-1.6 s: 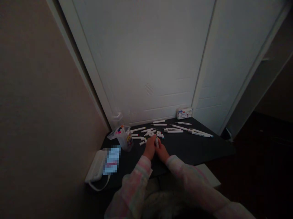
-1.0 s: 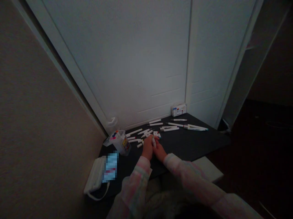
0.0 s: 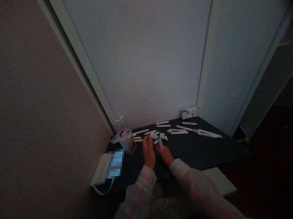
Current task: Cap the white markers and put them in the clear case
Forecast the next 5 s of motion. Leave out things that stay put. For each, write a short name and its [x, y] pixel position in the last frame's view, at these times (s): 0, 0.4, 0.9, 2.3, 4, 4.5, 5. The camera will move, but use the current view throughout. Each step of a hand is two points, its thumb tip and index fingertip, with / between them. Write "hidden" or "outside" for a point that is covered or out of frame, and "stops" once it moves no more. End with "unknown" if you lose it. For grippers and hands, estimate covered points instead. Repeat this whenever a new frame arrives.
white marker with green ends: [160, 143] [161, 141] [162, 141] [161, 138] [149, 159] [146, 160] [146, 160]
clear plastic marker case: [128, 142] [126, 140] [136, 150] [149, 155] [151, 156] stops
left hand: [148, 139]/[147, 137] [131, 142]/[119, 142] [138, 148]/[132, 146] [154, 161]/[146, 151] [158, 167]/[151, 155] unknown
right hand: [155, 148]/[157, 152] [155, 146]/[156, 151] [155, 144]/[154, 147] [162, 144]/[160, 137] [151, 154]/[148, 153] [149, 164]/[146, 162] [148, 164]/[147, 161]

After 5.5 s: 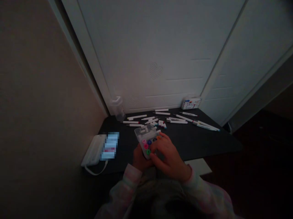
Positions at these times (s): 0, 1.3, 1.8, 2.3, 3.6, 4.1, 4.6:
white marker with green ends: [148, 152] [143, 140] [143, 140] [132, 134] [124, 123] stops
clear plastic marker case: [148, 144] [147, 139] [147, 139] [134, 132] [124, 124] stops
left hand: [156, 155]/[149, 146] [152, 147]/[144, 138] [153, 147]/[143, 138] [142, 138]/[130, 134] [134, 133]/[118, 128] [160, 130]/[162, 123] [158, 131]/[160, 128]

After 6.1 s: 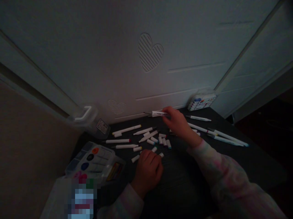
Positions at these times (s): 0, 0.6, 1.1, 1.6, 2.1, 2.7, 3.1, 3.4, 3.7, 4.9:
white marker with brown end: [158, 114] [156, 126] [177, 109] [180, 112] [177, 126] [193, 122] [228, 102] [222, 100] [222, 100] [168, 154]
left hand: [159, 160]/[162, 161] [159, 160]/[162, 161] [159, 160]/[162, 161] [158, 160]/[162, 162] [158, 161]/[162, 162] [164, 166]/[166, 166] [171, 176]/[173, 174] [172, 177]/[173, 174] [172, 177]/[173, 175] [169, 171]/[170, 176]
right hand: [164, 117]/[162, 114] [169, 135]/[163, 127] [179, 112]/[175, 115] [180, 115]/[175, 116] [173, 120]/[168, 115] [190, 114]/[190, 111] [226, 103]/[231, 99] [218, 105]/[220, 103] [216, 106]/[217, 105] [158, 155]/[166, 163]

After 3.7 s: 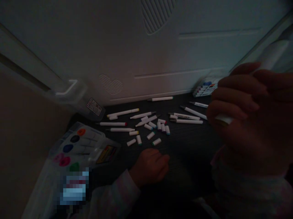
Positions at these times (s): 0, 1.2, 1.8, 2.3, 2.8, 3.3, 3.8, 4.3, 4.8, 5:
white marker with brown end: [266, 67] [166, 140] [174, 128] [172, 123] [171, 125] [181, 118] [169, 125] [165, 128] [166, 127] [175, 120]
white cap with dark green end: [157, 142] hidden hidden [159, 142] [160, 145] [162, 147] [159, 143] [162, 141] stops
white cap with turquoise end: [168, 130] [168, 130] [168, 130] [168, 130] [170, 128] [173, 125] hidden hidden hidden [167, 132]
left hand: [167, 162]/[169, 160] [164, 157]/[165, 161] [160, 147]/[162, 143] [159, 144]/[158, 136] [171, 158]/[169, 150] [163, 148]/[162, 138] [162, 147]/[163, 139] [164, 152]/[166, 144] [162, 151]/[166, 144] [161, 151]/[165, 143]
right hand: [246, 80]/[262, 71] [155, 141]/[162, 149] [164, 128]/[168, 135] [169, 126]/[168, 126] [169, 128]/[168, 127] [173, 121]/[173, 121] [167, 128]/[167, 126] [161, 133]/[160, 124] [163, 132]/[160, 125] [165, 128]/[163, 123]

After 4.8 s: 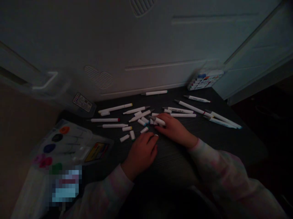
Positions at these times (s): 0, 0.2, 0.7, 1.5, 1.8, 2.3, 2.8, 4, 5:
white marker with brown end: [160, 122] [169, 114] [175, 112] [160, 120] [154, 118] [172, 109] [175, 108] [162, 119] [159, 112]
white cap with purple end: [152, 121] [152, 121] [152, 121] [152, 121] [154, 119] [159, 115] [161, 115] [152, 124] [152, 124]
left hand: [155, 146]/[159, 138] [155, 145]/[158, 138] [155, 145]/[158, 138] [156, 146]/[158, 139] [156, 146]/[158, 139] [156, 146]/[158, 138] [155, 145]/[158, 136] [155, 145]/[157, 139] [146, 137]/[146, 131]
right hand: [156, 127]/[153, 120] [158, 123]/[156, 117] [163, 122]/[159, 118] [154, 126]/[153, 120] [152, 126]/[150, 118] [162, 117]/[158, 109] [165, 117]/[160, 113] [156, 122]/[153, 117] [158, 117]/[159, 119]

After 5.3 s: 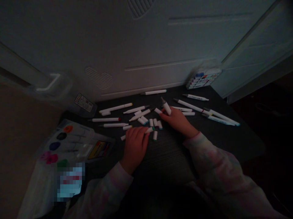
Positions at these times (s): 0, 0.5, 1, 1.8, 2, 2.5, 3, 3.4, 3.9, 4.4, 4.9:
white marker with brown end: [167, 108] [172, 106] [166, 109] [163, 110] [162, 111] [164, 110] [165, 110] [166, 109] [168, 108] stops
white cap with dark blue end: [138, 113] [138, 113] [138, 113] [138, 113] hidden hidden hidden [144, 102] [158, 99] [153, 111] [152, 114]
left hand: [148, 134]/[148, 129] [148, 136]/[148, 131] [148, 135]/[148, 130] [145, 129]/[146, 123] [143, 123]/[144, 115] [138, 110]/[139, 111] [138, 112]/[139, 112] [145, 104]/[145, 98] [156, 98]/[159, 94] [154, 112]/[154, 109] [143, 106]/[140, 104]

